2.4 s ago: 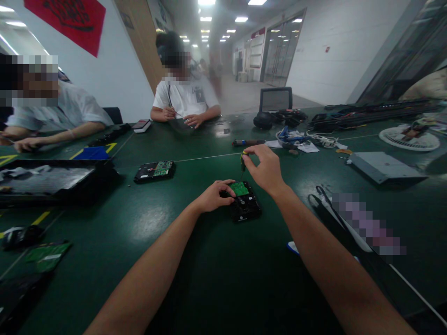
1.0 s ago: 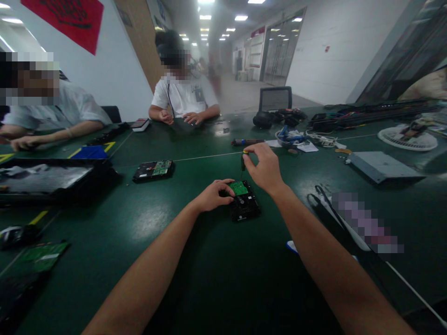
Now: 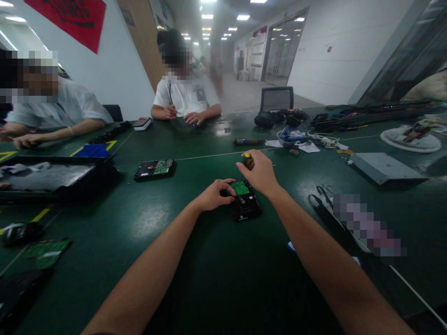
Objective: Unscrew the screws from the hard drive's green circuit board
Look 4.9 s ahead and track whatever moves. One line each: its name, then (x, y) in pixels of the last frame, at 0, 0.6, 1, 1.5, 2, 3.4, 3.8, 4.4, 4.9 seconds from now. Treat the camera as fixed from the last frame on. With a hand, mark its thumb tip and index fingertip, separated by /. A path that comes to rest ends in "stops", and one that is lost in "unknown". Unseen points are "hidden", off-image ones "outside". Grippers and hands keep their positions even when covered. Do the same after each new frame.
yellow and black screwdriver: (248, 162) (267, 154) (268, 175) (269, 178) (269, 176) (240, 185) (240, 184) (239, 185) (248, 170)
left hand: (233, 200)/(235, 196) (233, 200)/(235, 196) (233, 200)/(235, 195) (233, 200)/(235, 195) (233, 197)/(234, 189) (220, 170)/(223, 183) (220, 170)/(223, 183) (221, 171)/(223, 183) (227, 177)/(225, 178)
right hand: (239, 162)/(243, 157) (262, 152)/(263, 153) (267, 183)/(267, 184) (267, 186)/(270, 190) (268, 184)/(270, 187) (238, 188)/(239, 189) (238, 189)/(239, 189) (239, 191)/(238, 191) (243, 173)/(243, 174)

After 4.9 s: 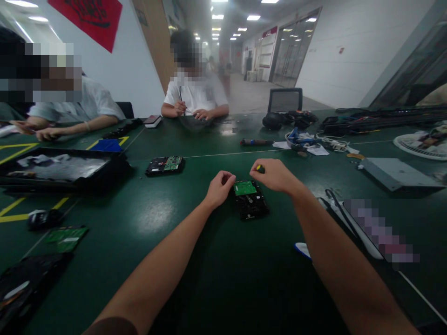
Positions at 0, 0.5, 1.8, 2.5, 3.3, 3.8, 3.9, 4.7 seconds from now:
black hard drive with green circuit board: (251, 200) (251, 199) (244, 207) (243, 204) (246, 207) (248, 206) (248, 206) (252, 196)
yellow and black screwdriver: (258, 169) (309, 118) (284, 205) (292, 229) (281, 208) (280, 195) (280, 192) (280, 180)
left hand: (236, 176)/(233, 177) (240, 182)/(234, 172) (227, 228)/(225, 214) (235, 227)/(220, 187) (240, 231)/(232, 206) (242, 224)/(236, 203) (244, 224)/(236, 203) (251, 212)/(244, 192)
right hand: (252, 172)/(252, 174) (281, 116)/(288, 120) (267, 194)/(267, 193) (275, 197)/(273, 198) (273, 185)/(270, 186) (279, 174)/(275, 178) (283, 173)/(280, 178) (284, 177)/(288, 175)

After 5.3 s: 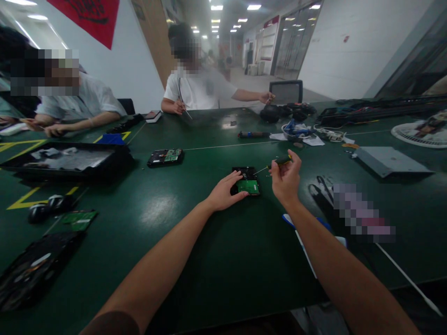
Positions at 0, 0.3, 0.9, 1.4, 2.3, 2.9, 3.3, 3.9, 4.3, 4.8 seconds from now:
yellow and black screwdriver: (273, 165) (273, 165) (271, 166) (266, 169) (264, 169) (264, 169) (263, 168) (261, 166) stops
right hand: (273, 164)/(288, 150) (273, 164)/(286, 150) (268, 167)/(280, 150) (263, 170)/(271, 152) (261, 171)/(269, 152) (259, 171)/(265, 151) stops

